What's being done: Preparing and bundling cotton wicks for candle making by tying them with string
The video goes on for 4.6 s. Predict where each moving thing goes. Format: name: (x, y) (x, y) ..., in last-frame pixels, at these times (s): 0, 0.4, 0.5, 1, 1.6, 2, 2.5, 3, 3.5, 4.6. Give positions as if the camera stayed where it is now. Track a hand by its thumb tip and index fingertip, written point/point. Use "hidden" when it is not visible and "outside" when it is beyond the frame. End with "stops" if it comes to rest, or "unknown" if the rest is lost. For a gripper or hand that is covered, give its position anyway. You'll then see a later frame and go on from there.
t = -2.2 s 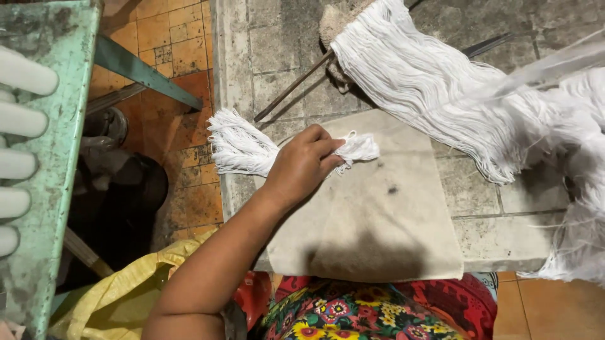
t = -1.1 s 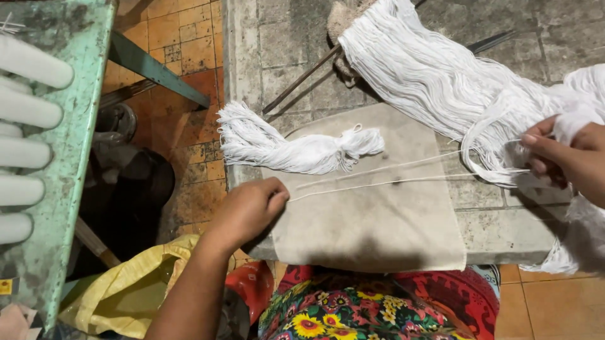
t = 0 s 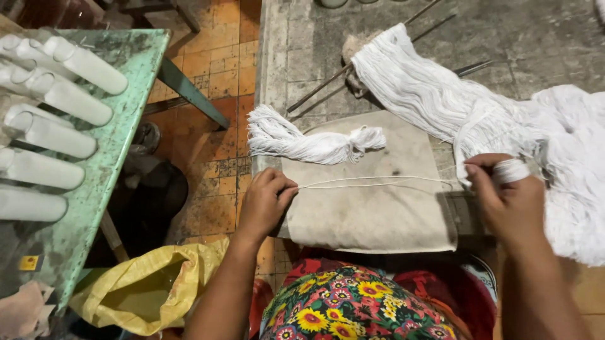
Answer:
bunch of looped white wicks: (473, 146) (497, 191) (519, 203) (469, 180) (459, 175) (448, 173) (447, 189) (448, 183) (449, 180) outside
single white wick string: (378, 181) (408, 186) (410, 178) (342, 193) (403, 186) (394, 176) (395, 185) (389, 183) (397, 189) hidden
left hand: (295, 188)/(293, 187) (285, 186)/(283, 182) (279, 182)/(276, 179) (398, 192)/(410, 169) (399, 193)/(400, 191) (391, 180)/(389, 176) (385, 188)/(389, 186) (391, 188)/(387, 183) (391, 190)/(391, 185) (359, 130)/(358, 128)
right hand: (473, 166)/(472, 164) (567, 183)/(571, 158) (584, 198)/(604, 154) (408, 194)/(425, 149) (408, 182)/(414, 163) (394, 181)/(411, 174) (393, 193)/(401, 196) (391, 187)/(395, 181) (429, 180)/(417, 193) outside

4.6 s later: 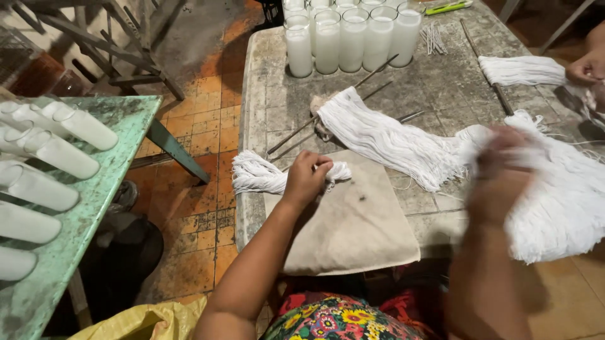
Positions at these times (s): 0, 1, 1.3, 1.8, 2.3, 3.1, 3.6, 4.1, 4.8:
bunch of looped white wicks: (506, 159) (417, 211) (440, 181) (403, 203) (437, 233) (439, 234) (436, 230) (438, 224) (438, 237)
single white wick string: hidden hidden hidden (377, 210) (373, 215) (368, 222) (363, 226) (345, 221) (371, 210)
left hand: (330, 165)/(329, 164) (327, 162)/(331, 164) (322, 160)/(329, 162) (374, 197)/(385, 175) (292, 209)/(288, 215) (285, 212)/(284, 213) (282, 220)/(278, 218) (282, 212)/(280, 211) (369, 212)/(368, 205)
right hand: (538, 163)/(522, 144) (339, 170)/(340, 170) (478, 136)/(474, 136) (389, 216)/(380, 209) (453, 206)/(452, 210) (461, 203)/(457, 202) (456, 205)/(456, 194) (440, 195)/(447, 186) (380, 207)/(386, 193)

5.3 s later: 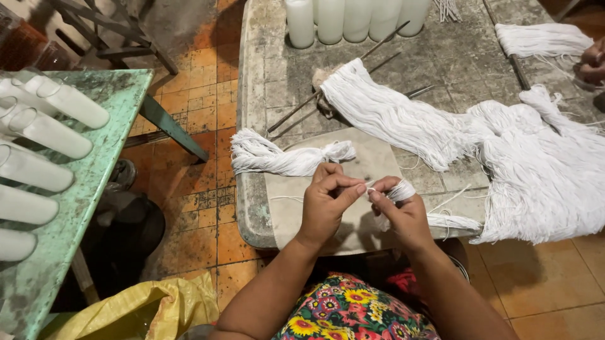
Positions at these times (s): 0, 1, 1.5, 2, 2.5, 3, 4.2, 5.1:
bunch of looped white wicks: (437, 219) (442, 220) (440, 194) (431, 186) (417, 183) (418, 183) (420, 184) (530, 182)
single white wick string: (368, 190) (378, 193) (398, 203) hidden hidden hidden hidden hidden
left hand: (365, 187)/(361, 180) (370, 196)/(368, 190) (373, 196)/(374, 193) (333, 150)/(330, 147) (331, 151)/(332, 148) (334, 152)/(334, 150) (324, 144)/(328, 143) (322, 147)/(328, 144)
right hand: (372, 197)/(371, 195) (401, 182)/(395, 193) (464, 176)/(456, 163) (364, 143)/(366, 129) (338, 156)/(333, 144) (340, 157)/(336, 141) (344, 150)/(341, 151) outside

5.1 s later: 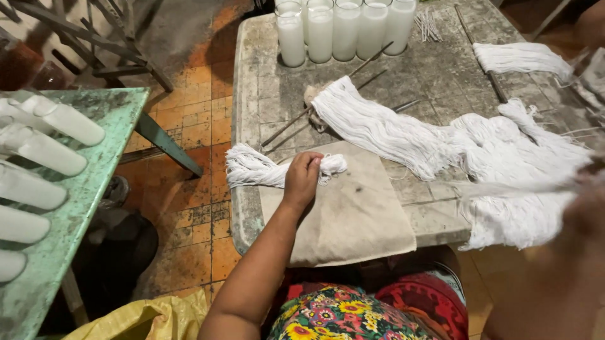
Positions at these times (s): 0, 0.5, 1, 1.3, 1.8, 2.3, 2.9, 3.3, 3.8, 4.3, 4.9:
bunch of looped white wicks: (515, 189) (422, 192) (392, 219) (414, 233) (438, 233) (435, 238) (428, 243) (448, 236) (444, 227) (436, 237) (429, 241)
single white wick string: hidden (395, 197) (366, 217) (361, 211) (365, 201) (367, 203) (357, 208) (368, 203) (355, 202) (365, 204) (359, 203)
left hand: (317, 160)/(322, 157) (394, 216)/(395, 178) (358, 214)/(360, 214) (313, 211)/(311, 218) (275, 199)/(270, 205) (301, 202)/(298, 201) (276, 211)/(272, 210) (274, 212)/(270, 210) (336, 209)/(333, 199) (362, 208)/(360, 201) (355, 201)/(352, 197)
right hand: (602, 156)/(587, 156) (392, 197)/(393, 193) (387, 207)/(382, 205) (422, 196)/(412, 203) (467, 194)/(468, 196) (468, 195)/(467, 196) (447, 204)/(449, 200) (473, 201)/(478, 193) (384, 215)/(392, 191) (371, 206)/(382, 185) (364, 210)/(362, 209)

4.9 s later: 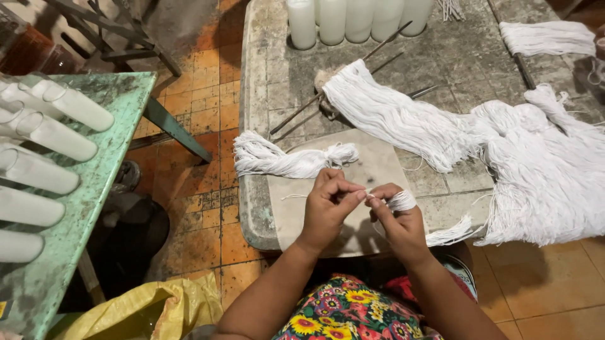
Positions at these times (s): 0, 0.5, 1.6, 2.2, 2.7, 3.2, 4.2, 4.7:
bunch of looped white wicks: (440, 236) (441, 235) (521, 192) (422, 181) (423, 182) (426, 184) (460, 200) (438, 220)
single white wick string: (368, 195) (372, 195) (434, 187) hidden hidden hidden hidden hidden
single white wick string: hidden hidden hidden hidden hidden (344, 167) (384, 203) (362, 195)
left hand: (363, 193)/(360, 187) (369, 197)/(366, 193) (350, 187)/(354, 191) (340, 162)/(338, 158) (343, 160)/(339, 157) (342, 160)/(338, 157) (391, 191)/(404, 174) (282, 188)/(281, 187)
right hand: (373, 201)/(370, 200) (378, 197)/(381, 193) (603, 175)/(585, 180) (344, 167)/(340, 154) (341, 165)/(341, 157) (340, 170)/(342, 166) (388, 203)/(389, 200) (442, 176)/(442, 176)

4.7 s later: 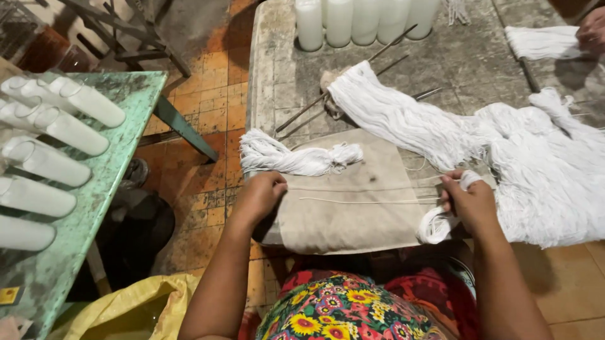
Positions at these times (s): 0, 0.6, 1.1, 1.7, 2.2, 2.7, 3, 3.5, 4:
bunch of looped white wicks: (440, 221) (441, 222) (441, 221) (444, 217) (472, 216) (446, 210) (446, 209) (442, 214) (439, 214)
single white wick string: (364, 195) (363, 199) (365, 199) (378, 198) (393, 182) (375, 196) stops
left hand: (286, 185)/(285, 185) (275, 193)/(274, 189) (272, 198)/(269, 197) (301, 202)/(298, 201) (289, 194)/(286, 190) (373, 196)/(379, 177) (372, 196)/(372, 192) (367, 188)/(365, 182) (370, 195)/(370, 193)
right hand: (444, 178)/(443, 178) (455, 175)/(458, 177) (455, 175)/(458, 176) (458, 177)/(455, 181) (506, 171)/(530, 168) (371, 196)/(387, 167) (381, 194)/(390, 174) (374, 196)/(374, 194) (376, 193)/(379, 191)

